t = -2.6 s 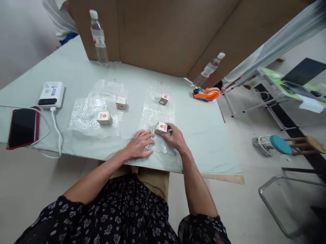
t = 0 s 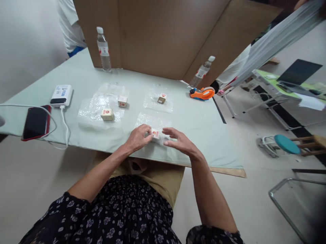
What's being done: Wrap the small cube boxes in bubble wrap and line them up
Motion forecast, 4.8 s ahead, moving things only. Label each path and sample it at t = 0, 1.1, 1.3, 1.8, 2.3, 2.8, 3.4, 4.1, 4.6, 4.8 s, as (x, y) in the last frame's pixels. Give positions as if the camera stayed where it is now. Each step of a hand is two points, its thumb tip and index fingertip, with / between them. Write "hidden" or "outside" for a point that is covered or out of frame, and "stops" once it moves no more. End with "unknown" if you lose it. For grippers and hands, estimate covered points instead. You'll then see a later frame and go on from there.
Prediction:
clear bubble wrap sheet: (154, 129) (155, 125) (155, 125) (156, 128) (156, 129) (155, 126) (155, 126) (162, 127) (161, 131) (160, 132)
left hand: (151, 135)/(150, 136) (154, 130)/(151, 134) (154, 129)/(151, 133) (153, 132)/(152, 134) (152, 133)/(152, 133) (140, 130)/(141, 127) (141, 131)/(139, 132) (151, 133)/(155, 135) (156, 136)/(156, 137) (156, 137)/(157, 137)
right hand: (162, 141)/(161, 130) (160, 132)/(161, 135) (160, 132)/(161, 135) (160, 134)/(161, 137) (166, 132)/(167, 134) (154, 136)/(151, 133) (153, 136)/(151, 134) (160, 139)/(153, 137) (168, 142)/(176, 138) (167, 137)/(175, 133)

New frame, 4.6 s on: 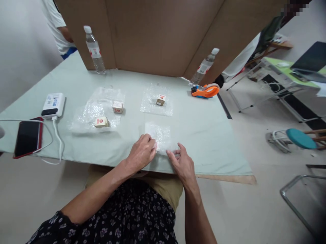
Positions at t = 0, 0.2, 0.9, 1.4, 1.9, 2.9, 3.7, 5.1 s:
clear bubble wrap sheet: (159, 139) (159, 139) (155, 139) (154, 137) (153, 137) (153, 137) (154, 138) (153, 143)
left hand: (153, 146)/(154, 146) (154, 146)/(154, 146) (155, 147)/(156, 147) (155, 146)/(156, 148) (152, 149)/(155, 134) (154, 146)/(158, 140) (154, 147)/(161, 140) (149, 143)/(147, 141)
right hand: (167, 151)/(176, 144) (166, 145)/(175, 139) (165, 144)/(165, 149) (159, 140)/(158, 146) (157, 148)/(151, 145) (160, 144)/(158, 145) (154, 130)/(158, 132) (156, 144)/(156, 143)

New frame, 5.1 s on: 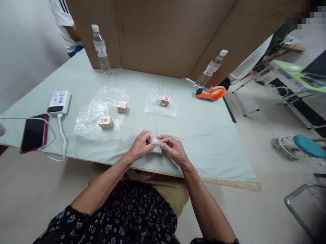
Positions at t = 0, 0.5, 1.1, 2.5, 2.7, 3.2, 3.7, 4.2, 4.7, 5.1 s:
small white cube box with red logo: (157, 147) (155, 147) (155, 146) (153, 145) (153, 146) (152, 145) (155, 142) (155, 141) (156, 141) (166, 139)
clear bubble wrap sheet: (157, 144) (155, 145) (155, 144) (153, 144) (153, 145) (152, 145) (155, 141) (155, 140) (156, 140) (165, 138)
left hand: (152, 144)/(151, 142) (155, 145)/(154, 139) (152, 146)/(152, 135) (153, 142)/(152, 129) (153, 143)/(153, 130) (150, 149)/(154, 131) (153, 143)/(155, 124) (153, 140)/(155, 124) (154, 142)/(155, 126) (164, 138)/(161, 122)
right hand: (160, 145)/(160, 144) (158, 143)/(157, 141) (158, 143)/(160, 137) (158, 138)/(155, 138) (156, 144)/(152, 143) (155, 142)/(152, 140) (158, 135)/(155, 136) (162, 139)/(158, 132) (154, 146)/(156, 131) (164, 143)/(167, 128)

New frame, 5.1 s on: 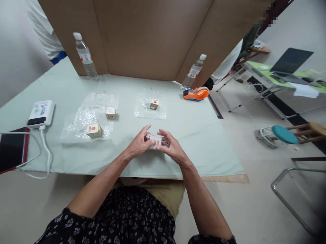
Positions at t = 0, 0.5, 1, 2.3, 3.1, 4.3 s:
small white cube box with red logo: (156, 142) (184, 129) (189, 121) stops
clear bubble wrap sheet: (155, 141) (183, 129) (188, 121) stops
small white cube box with red logo: (154, 104) (154, 104) (154, 104) (154, 135) (150, 146) (152, 145)
clear bubble wrap sheet: (151, 104) (151, 104) (151, 104) (153, 138) (150, 145) (151, 136)
left hand: (154, 141)/(151, 125) (179, 135)/(170, 118) (155, 168)/(159, 151) (141, 154)/(141, 156) (143, 158)/(141, 160) (150, 144)/(148, 143)
right hand: (155, 146)/(157, 131) (179, 133)/(183, 122) (188, 127)/(195, 119) (153, 137)/(153, 128) (149, 150)/(149, 141) (157, 149)/(157, 145)

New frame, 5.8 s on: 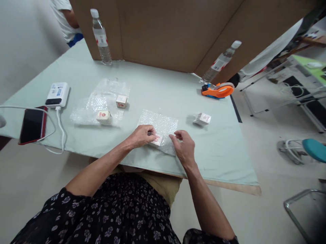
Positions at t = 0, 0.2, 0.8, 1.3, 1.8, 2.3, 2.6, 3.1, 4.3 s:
clear bubble wrap sheet: (158, 131) (158, 128) (157, 126) (162, 126) (164, 128) (164, 132) (163, 133) (160, 131) (155, 131)
left hand: (155, 137)/(154, 137) (155, 137)/(154, 137) (140, 134)/(134, 129) (148, 132)/(146, 133) (153, 138)/(156, 144) (156, 140)/(157, 140) (156, 141)/(157, 141) (158, 141)/(157, 142) (155, 138)/(157, 134)
right hand: (170, 135)/(172, 136) (164, 144)/(159, 138) (154, 142)/(152, 137) (153, 142)/(153, 138) (159, 146)/(157, 142) (172, 146)/(179, 138) (167, 142)/(177, 136) (165, 137)/(167, 141) (160, 140)/(155, 139)

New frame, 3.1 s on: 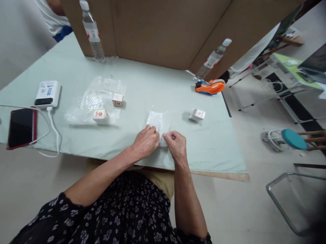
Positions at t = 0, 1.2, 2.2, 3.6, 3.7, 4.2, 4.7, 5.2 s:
small white cube box with red logo: hidden (155, 138) hidden (153, 141) (153, 143) (156, 138) (151, 140) (148, 143)
clear bubble wrap sheet: (158, 128) (153, 128) (155, 126) (153, 139) (153, 141) (156, 134) (151, 137) (148, 139)
left hand: (156, 138)/(156, 139) (154, 135)/(156, 131) (155, 137)/(158, 135) (149, 143)/(153, 133) (148, 147)/(153, 133) (152, 136)/(151, 133) (148, 132)/(145, 135) (149, 141)/(150, 135)
right hand: (164, 134)/(165, 137) (158, 136)/(154, 136) (155, 116)/(160, 117) (155, 142)/(154, 142) (156, 142)/(154, 142) (153, 142)/(155, 131) (149, 142)/(150, 126) (149, 140)/(150, 132)

